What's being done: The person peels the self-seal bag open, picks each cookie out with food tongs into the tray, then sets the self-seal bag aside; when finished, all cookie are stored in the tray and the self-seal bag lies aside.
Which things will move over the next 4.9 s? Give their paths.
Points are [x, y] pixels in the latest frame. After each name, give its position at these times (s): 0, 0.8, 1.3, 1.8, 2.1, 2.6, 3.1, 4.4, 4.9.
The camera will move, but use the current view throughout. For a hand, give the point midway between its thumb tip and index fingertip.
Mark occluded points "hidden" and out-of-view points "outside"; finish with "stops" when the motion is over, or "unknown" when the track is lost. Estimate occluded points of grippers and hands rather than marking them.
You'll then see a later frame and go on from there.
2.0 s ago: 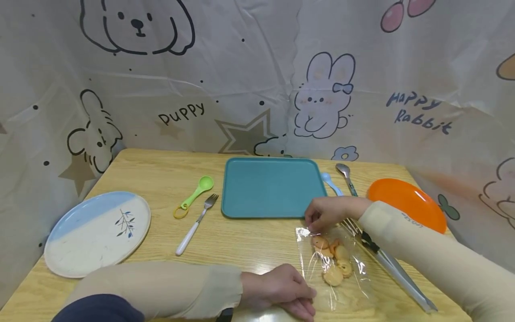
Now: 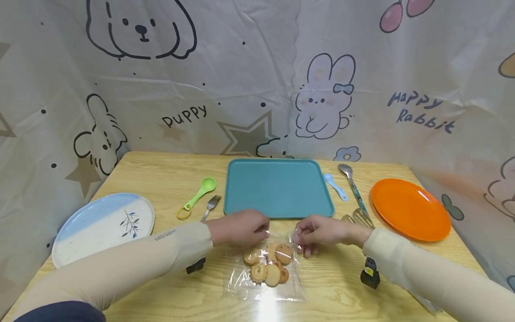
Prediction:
left hand: [266, 233] [277, 231] stops
right hand: [295, 242] [292, 230] [294, 232] [297, 229] [299, 227] [298, 236] [305, 245] [315, 268] [313, 277]

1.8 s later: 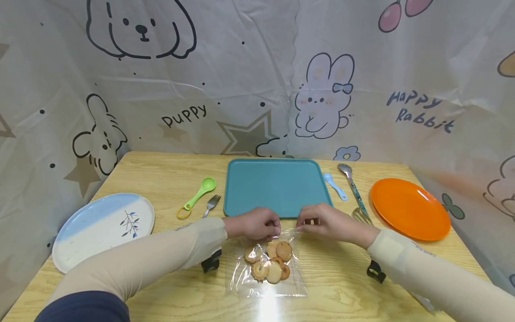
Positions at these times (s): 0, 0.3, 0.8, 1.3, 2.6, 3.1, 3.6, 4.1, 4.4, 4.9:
right hand: [296, 229] [298, 227] [297, 235] [305, 244] [314, 268] [312, 277] [316, 287] [314, 250] [302, 248] [299, 241]

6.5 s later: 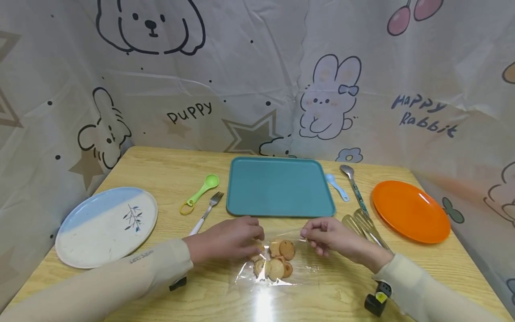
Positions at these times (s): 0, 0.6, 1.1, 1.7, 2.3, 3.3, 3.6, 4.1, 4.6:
metal food tongs: [369, 233] [369, 233] [369, 233] [396, 254] [380, 252] [341, 249] [339, 251] [369, 249] [331, 198]
brown round cookie: [287, 250] [287, 250] [287, 250] [287, 250] [287, 250] [287, 250] [284, 249] [316, 236] [290, 177]
right hand: [303, 235] [308, 234] [373, 232] [380, 257] [377, 255] [342, 251] [341, 253] [372, 250] [332, 200]

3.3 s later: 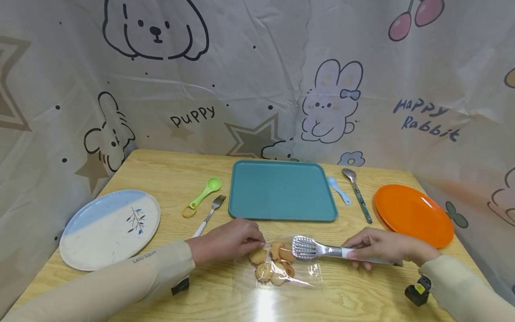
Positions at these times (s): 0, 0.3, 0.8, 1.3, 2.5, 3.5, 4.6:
metal food tongs: [342, 252] [339, 253] [372, 251] [334, 200] [295, 184] [366, 259] [330, 256]
brown round cookie: [287, 252] [286, 252] [318, 240] [292, 180] [252, 172] stops
right hand: [344, 255] [343, 256] [375, 254] [334, 203] [295, 188] [371, 261] [335, 258]

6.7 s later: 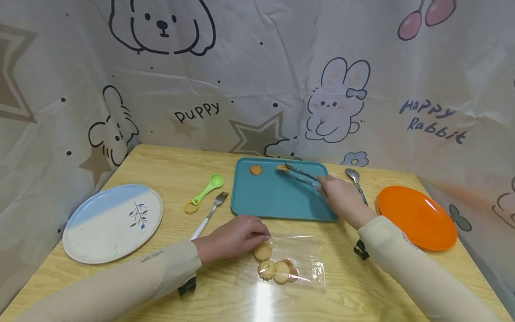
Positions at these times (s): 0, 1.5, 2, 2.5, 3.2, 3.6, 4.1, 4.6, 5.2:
metal food tongs: [314, 182] [385, 247] [353, 254] [323, 252] [311, 252] [326, 251] [375, 255] [365, 213] [343, 183]
pale golden round cookie: [263, 251] [263, 251] [263, 251] [263, 251] [258, 253] [270, 250] [318, 240] [320, 192] [313, 169]
right hand: [316, 186] [388, 252] [358, 258] [329, 257] [318, 256] [331, 257] [378, 258] [366, 220] [348, 192]

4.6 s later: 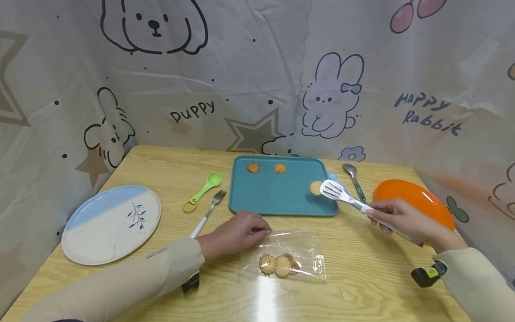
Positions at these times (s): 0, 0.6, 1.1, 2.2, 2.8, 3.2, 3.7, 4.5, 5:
metal food tongs: [362, 207] [340, 179] [330, 178] [370, 206] [368, 249] [344, 252] [339, 249] [335, 254] [330, 258]
pale golden round cookie: [316, 188] [309, 165] [301, 169] stops
right hand: [363, 214] [345, 187] [336, 189] [368, 212] [371, 252] [349, 254] [341, 252] [342, 257] [337, 260]

